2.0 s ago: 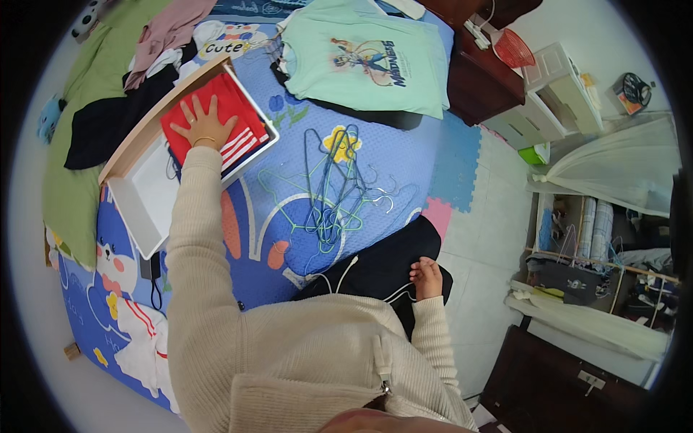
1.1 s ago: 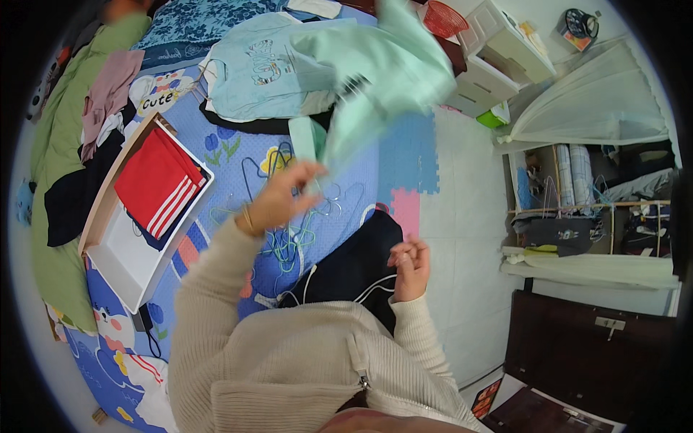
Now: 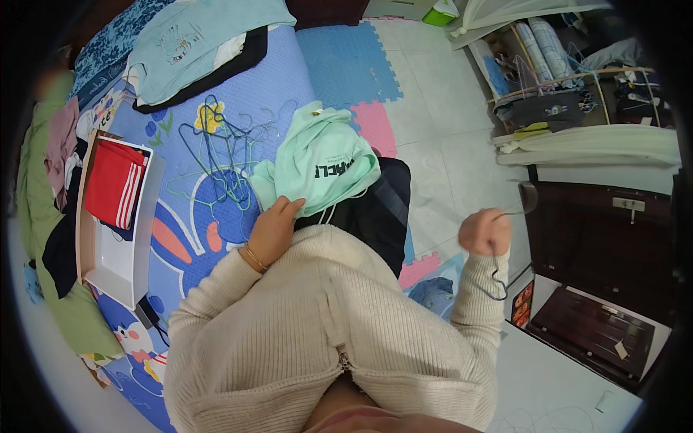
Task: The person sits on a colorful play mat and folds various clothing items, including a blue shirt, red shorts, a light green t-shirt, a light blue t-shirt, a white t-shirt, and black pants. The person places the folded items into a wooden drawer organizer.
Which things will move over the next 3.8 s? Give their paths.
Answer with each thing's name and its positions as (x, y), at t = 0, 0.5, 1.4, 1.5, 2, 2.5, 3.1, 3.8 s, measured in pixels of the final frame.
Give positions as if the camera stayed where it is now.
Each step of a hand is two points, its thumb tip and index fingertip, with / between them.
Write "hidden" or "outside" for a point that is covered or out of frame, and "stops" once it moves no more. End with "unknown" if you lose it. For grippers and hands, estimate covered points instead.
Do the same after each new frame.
light green t-shirt: (319, 165) (303, 193) (363, 62) (374, 56) (355, 58) (358, 80) (453, 84) (453, 89)
dark wire hanger: (501, 238) (231, 152) hidden hidden hidden hidden hidden hidden
left hand: (288, 222)/(301, 203) (306, 231)/(308, 220) outside outside outside outside (326, 134)/(337, 112) (372, 172)/(375, 161)
right hand: (463, 221)/(452, 240) (286, 164)/(274, 109) (474, 53)/(482, 37) (511, 49)/(519, 26) (521, 6)/(491, 2) unknown

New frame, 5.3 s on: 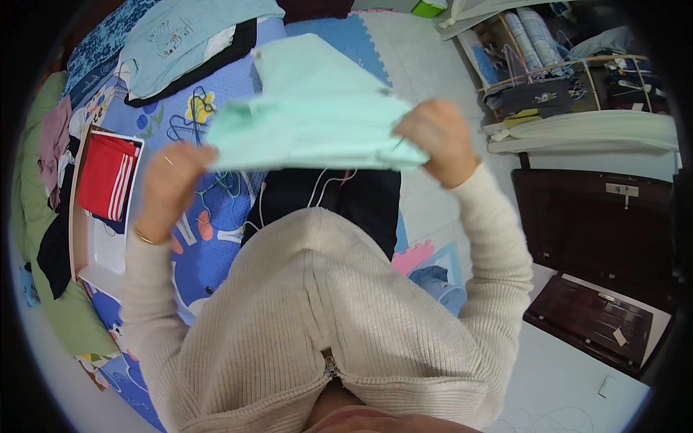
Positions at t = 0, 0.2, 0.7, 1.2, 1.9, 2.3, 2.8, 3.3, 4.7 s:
light green t-shirt: (314, 114) (302, 156) (299, 152) (308, 150) (304, 155) (310, 153) (321, 185) (297, 162) (107, 245)
left hand: (195, 164)/(210, 153) (245, 231)/(252, 223) (244, 199)/(248, 199) (270, 154)/(273, 146) (274, 199)/(301, 185) (288, 191)/(307, 180) (272, 181)/(292, 176) (272, 177)/(275, 182) (96, 277)/(91, 274)
right hand: (407, 135)/(398, 130) (366, 219)/(356, 205) (271, 232)/(270, 208) (269, 225)/(274, 213) (351, 199)/(349, 177) (348, 185)/(355, 154) (399, 174)/(373, 177) (330, 154)/(350, 140) (298, 156)/(296, 156)

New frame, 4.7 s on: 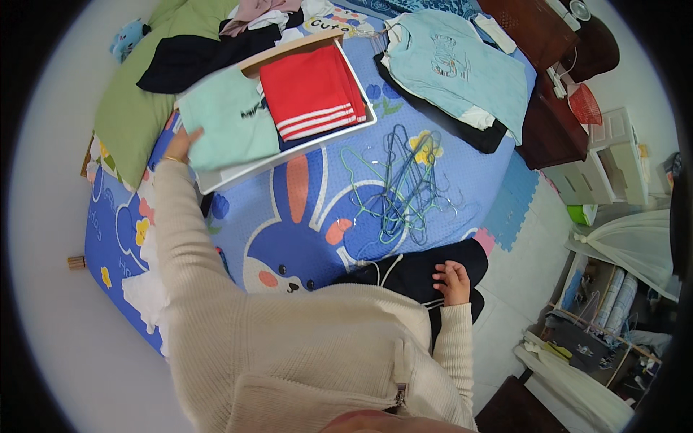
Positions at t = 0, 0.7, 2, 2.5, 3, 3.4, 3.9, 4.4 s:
light green t-shirt: (230, 121) (228, 128) (316, 224) (313, 221) (309, 212) (299, 193) (303, 214) (303, 213)
white drawer with wooden front: (276, 114) (276, 114) (352, 197) (362, 188) stops
left hand: (192, 130)/(189, 119) (249, 152)/(247, 140) (317, 173)/(320, 164) (306, 183)/(308, 174) (306, 198)/(304, 185) (323, 229)/(319, 222) (328, 208)/(328, 187) (328, 192)/(330, 166)
right hand: (445, 264)/(443, 261) (444, 262)/(442, 260) (428, 266)/(429, 262) (430, 270)/(430, 267) stops

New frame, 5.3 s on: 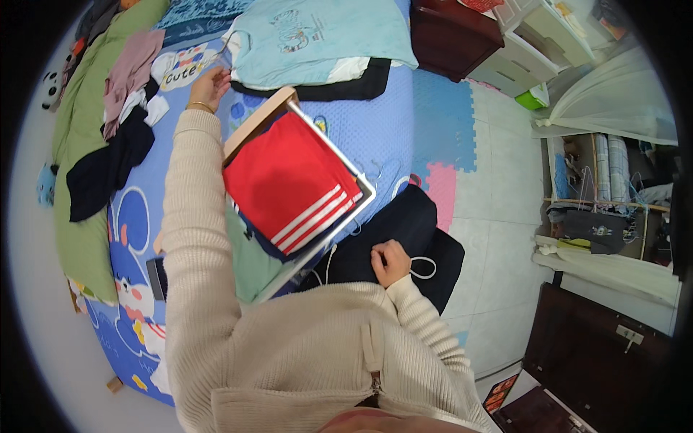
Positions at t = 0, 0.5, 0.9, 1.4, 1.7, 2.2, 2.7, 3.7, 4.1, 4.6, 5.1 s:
light blue t-shirt: (314, 37) (314, 37) (328, 28) (333, 51) (329, 80) (473, 238) (417, 268) (413, 257) (416, 262) (424, 258) (411, 252)
blue wire hanger: (225, 49) (225, 49) (256, 7) (257, 27) (236, 76) (357, 193) (464, 312) (500, 328) (543, 287) (376, 279) (431, 287)
left hand: (217, 70)/(221, 72) (246, 72)/(246, 78) (259, 49)/(260, 51) (260, 65)/(260, 66) (271, 120)/(269, 114) (415, 302)/(421, 293) (368, 301)/(366, 296) (341, 254)/(338, 254) (362, 325)/(362, 318) (367, 325)/(367, 318) (350, 295)/(353, 290)
right hand: (375, 252)/(376, 251) (372, 252)/(373, 249) (368, 247)/(369, 244) (374, 247)/(375, 245) (382, 250)/(383, 246) (501, 309)/(528, 301) (460, 284)/(459, 291) (502, 303)/(491, 311) (542, 282)/(538, 282) (362, 230)/(362, 216) (449, 273)/(449, 265)

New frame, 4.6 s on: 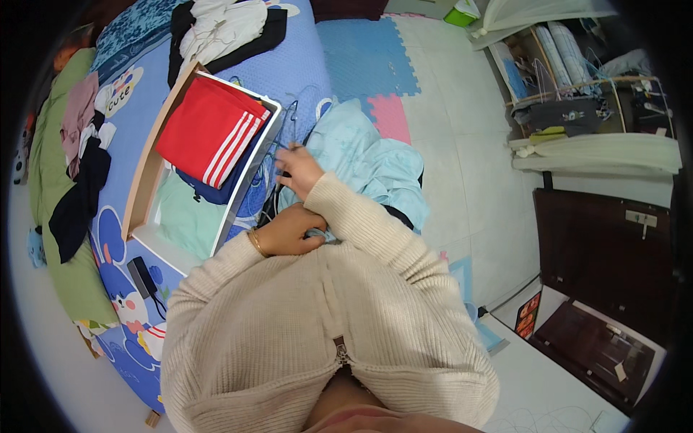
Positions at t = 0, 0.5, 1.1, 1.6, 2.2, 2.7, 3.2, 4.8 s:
light blue t-shirt: (363, 160) (355, 163) (352, 163) (371, 163) (509, 122) (486, 110) (507, 173) (551, 170)
blue wire hanger: (279, 162) (328, 144) (328, 144) (328, 144) hidden hidden hidden hidden
left hand: (319, 241)/(317, 234) (282, 206)/(283, 200) (270, 202)/(288, 192) (281, 163)/(304, 151) outside outside (590, 60)/(593, 47) (420, 134)/(435, 137)
right hand: (285, 147)/(286, 140) (400, 172)/(399, 165) (375, 189)/(371, 177) (431, 205)/(437, 198) (605, 197)/(605, 167) (551, 235)/(580, 229) (566, 161)/(595, 104) (652, 159)/(645, 153)

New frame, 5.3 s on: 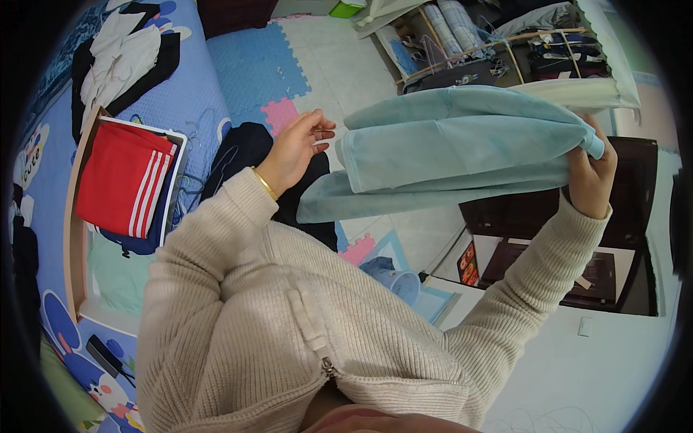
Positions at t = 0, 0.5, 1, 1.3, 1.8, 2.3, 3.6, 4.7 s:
light blue t-shirt: (455, 149) (454, 154) (443, 156) (444, 144) (446, 128) (430, 125) (259, 198) (256, 205)
left hand: (317, 114)/(331, 120) (329, 115)/(340, 115) (341, 147)/(356, 110) (322, 136)/(334, 99) (356, 189)/(369, 170) (322, 138)/(319, 129) (132, 213)/(144, 199) (223, 233)/(238, 226)
right hand: (561, 133)/(559, 122) (556, 147)/(554, 132) (556, 146)/(552, 134) (558, 128)/(552, 122) (549, 82)/(527, 74) (551, 80)/(534, 69) (307, 262)/(300, 251) (291, 250)/(272, 240)

